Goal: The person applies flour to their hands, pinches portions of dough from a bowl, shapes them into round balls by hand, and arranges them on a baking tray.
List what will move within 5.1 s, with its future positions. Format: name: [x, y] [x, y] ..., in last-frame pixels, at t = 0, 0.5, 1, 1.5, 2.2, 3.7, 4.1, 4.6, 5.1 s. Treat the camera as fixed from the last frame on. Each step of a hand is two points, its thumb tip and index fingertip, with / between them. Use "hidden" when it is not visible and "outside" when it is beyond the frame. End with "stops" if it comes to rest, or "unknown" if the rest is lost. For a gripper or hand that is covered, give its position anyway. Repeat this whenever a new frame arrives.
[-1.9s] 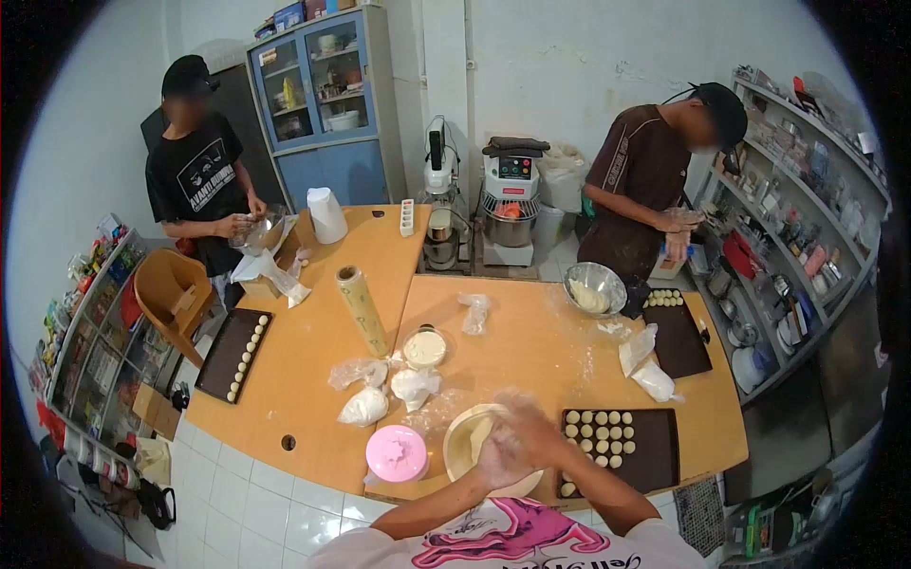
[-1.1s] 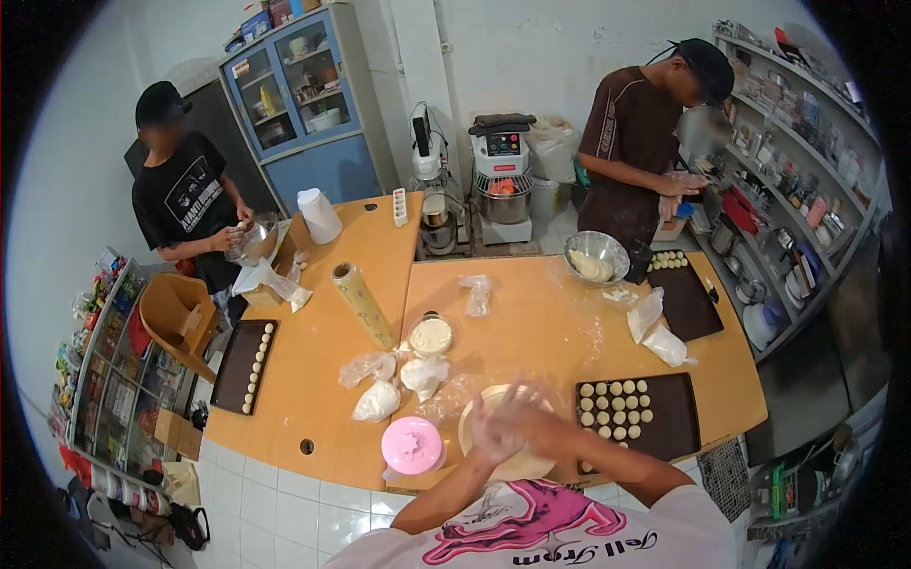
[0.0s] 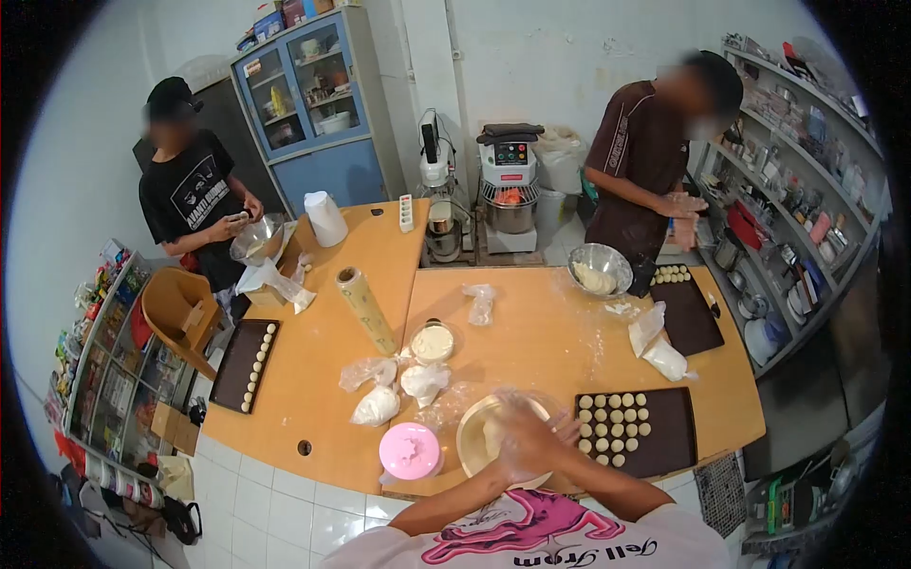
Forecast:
left hand: [507, 407]/[549, 398] [477, 402]/[517, 386] [487, 403]/[529, 394] [496, 406]/[539, 407] [503, 409]/[548, 405] [515, 418]/[558, 408] [500, 411]/[541, 401] [490, 408]/[532, 398] [498, 405]/[544, 396]
right hand: [500, 452]/[502, 412] [491, 467]/[473, 443] [497, 458]/[480, 432] [504, 458]/[487, 437] [501, 456]/[480, 434] [517, 449]/[505, 414] [501, 460]/[481, 434] [512, 442]/[499, 410] [522, 442]/[517, 415]

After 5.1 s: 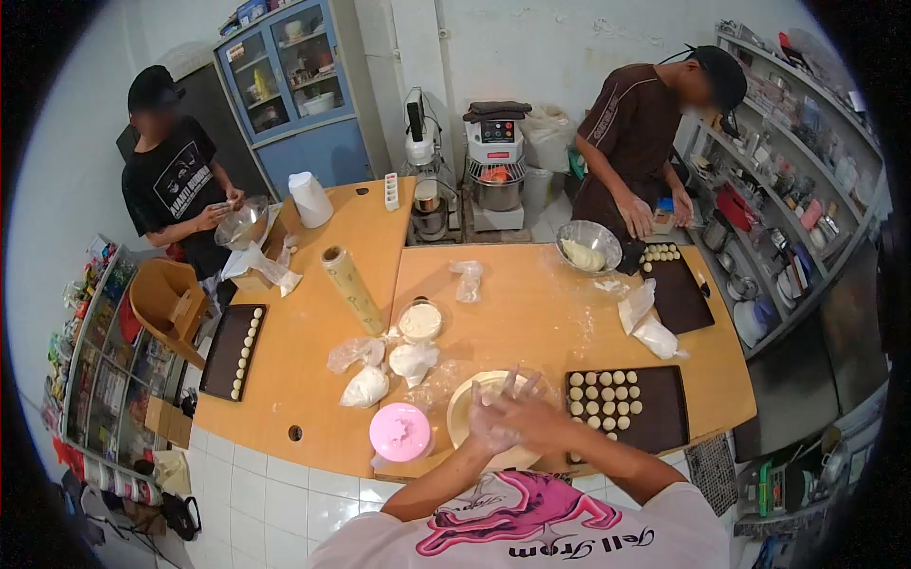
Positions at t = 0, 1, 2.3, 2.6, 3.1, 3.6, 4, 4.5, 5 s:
left hand: [488, 383]/[534, 373] [483, 384]/[527, 373] [486, 379]/[519, 363] [481, 390]/[511, 372] [485, 387]/[527, 378] [499, 390]/[519, 389] [511, 393]/[537, 389] [509, 393]/[531, 384] [479, 384]/[510, 364]
right hand: [513, 420]/[508, 393] [498, 419]/[479, 393] [496, 413]/[484, 381] [496, 415]/[481, 385] [504, 414]/[484, 387] [512, 396]/[507, 376] [506, 393]/[496, 374] [504, 385]/[503, 353] [498, 425]/[479, 396]

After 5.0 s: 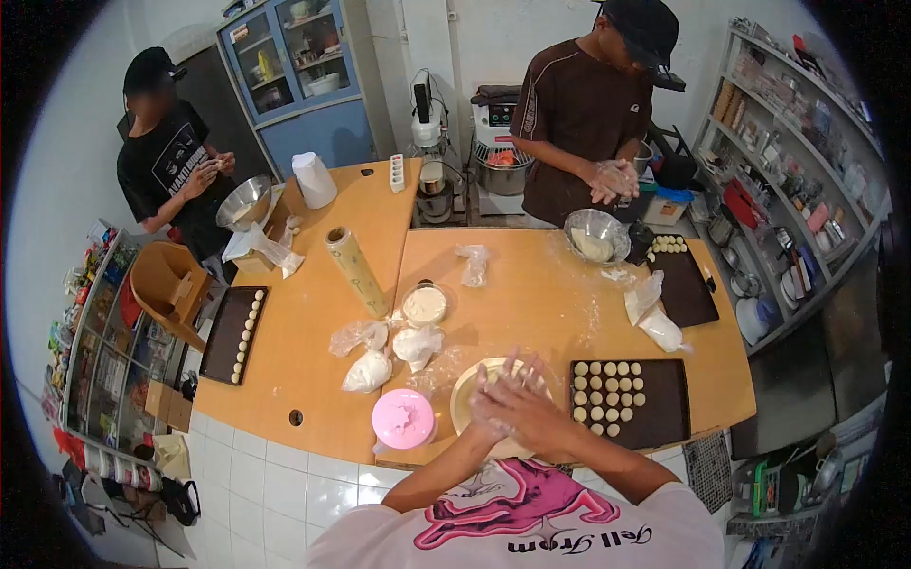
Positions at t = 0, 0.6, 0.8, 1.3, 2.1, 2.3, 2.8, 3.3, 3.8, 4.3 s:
left hand: [486, 372]/[518, 352] [475, 366]/[516, 349] [488, 379]/[533, 361] [482, 364]/[527, 352] [495, 368]/[543, 356] [478, 359]/[531, 344] [494, 368]/[530, 350] [509, 374]/[521, 368] [498, 368]/[518, 369] [498, 369]/[533, 375]
right hand: [504, 415]/[486, 384] [505, 424]/[488, 392] [496, 416]/[480, 384] [507, 416]/[492, 385] [500, 410]/[475, 382] [503, 431]/[475, 415] [494, 408]/[468, 385] [515, 380]/[504, 349] [513, 394]/[507, 363] [521, 405]/[524, 384]

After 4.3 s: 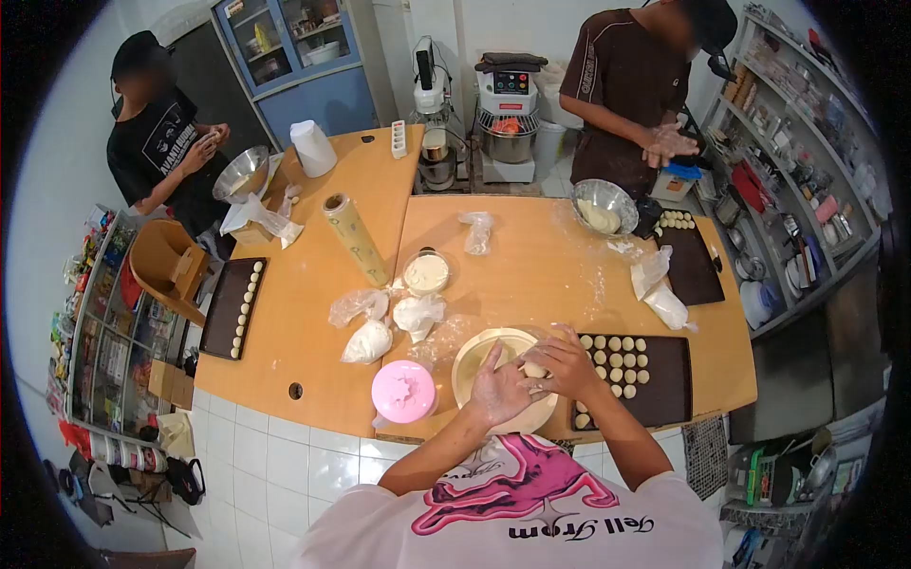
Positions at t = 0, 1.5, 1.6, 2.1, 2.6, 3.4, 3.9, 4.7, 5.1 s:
left hand: [502, 342]/[538, 349] [506, 348]/[533, 347] [496, 344]/[529, 339] [500, 353]/[527, 339] [465, 338]/[514, 321] unknown
right hand: [524, 380]/[529, 358] [527, 380]/[529, 351] [518, 381]/[524, 355] [490, 392]/[480, 357] [499, 390]/[473, 363] [491, 416]/[456, 391] [499, 415]/[471, 395] [523, 392]/[501, 352] [526, 379]/[505, 350]

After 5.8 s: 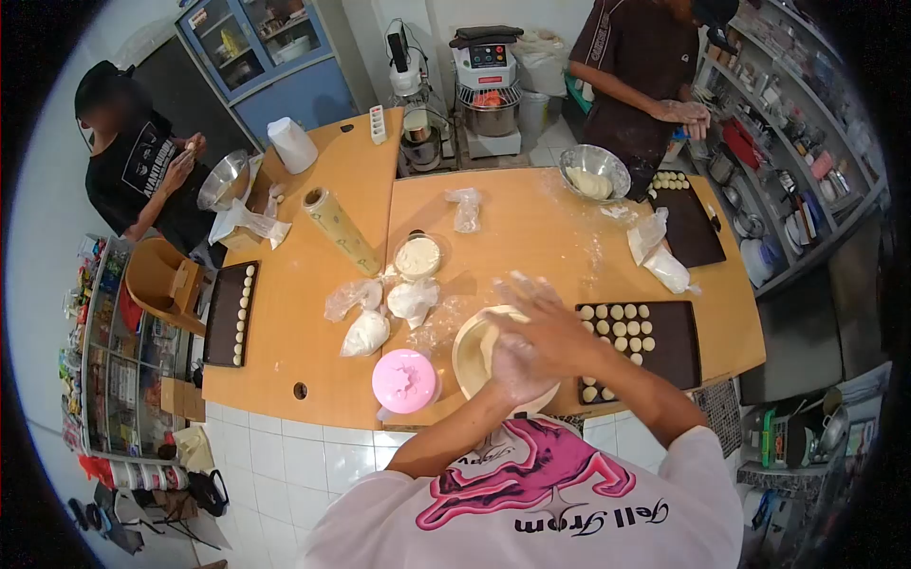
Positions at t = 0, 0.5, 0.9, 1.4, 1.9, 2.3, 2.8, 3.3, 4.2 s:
left hand: [495, 312]/[549, 295] [477, 304]/[536, 285] [476, 303]/[529, 280] [479, 306]/[530, 281] [482, 301]/[538, 279] [485, 308]/[533, 288] [447, 317]/[463, 311] [449, 325]/[464, 321] [525, 351]/[520, 319]
right hand: [506, 366]/[481, 339] [510, 371]/[476, 345] [507, 360]/[481, 331] [497, 388]/[467, 366] [510, 378]/[481, 358] [505, 354]/[486, 322] [537, 364]/[532, 344] [526, 349]/[523, 337] [525, 332]/[517, 335]

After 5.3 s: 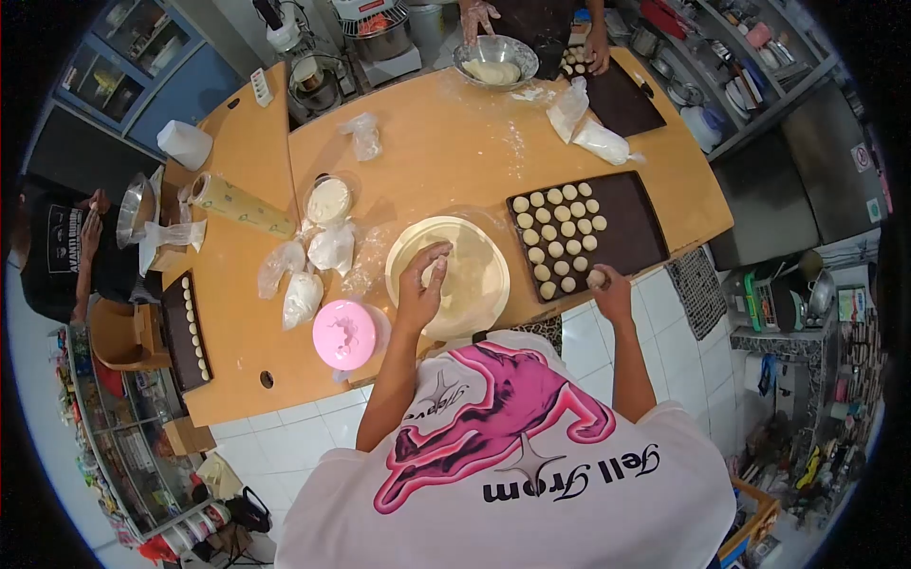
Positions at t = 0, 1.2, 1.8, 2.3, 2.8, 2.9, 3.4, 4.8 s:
left hand: [444, 260]/[448, 249] [419, 255]/[441, 252] stops
right hand: [590, 281]/[597, 266] [586, 285]/[593, 270] [587, 284]/[595, 269] [576, 270]/[585, 255] [579, 278]/[588, 262] [582, 284]/[591, 267] [579, 284]/[591, 272] [567, 253]/[574, 239]

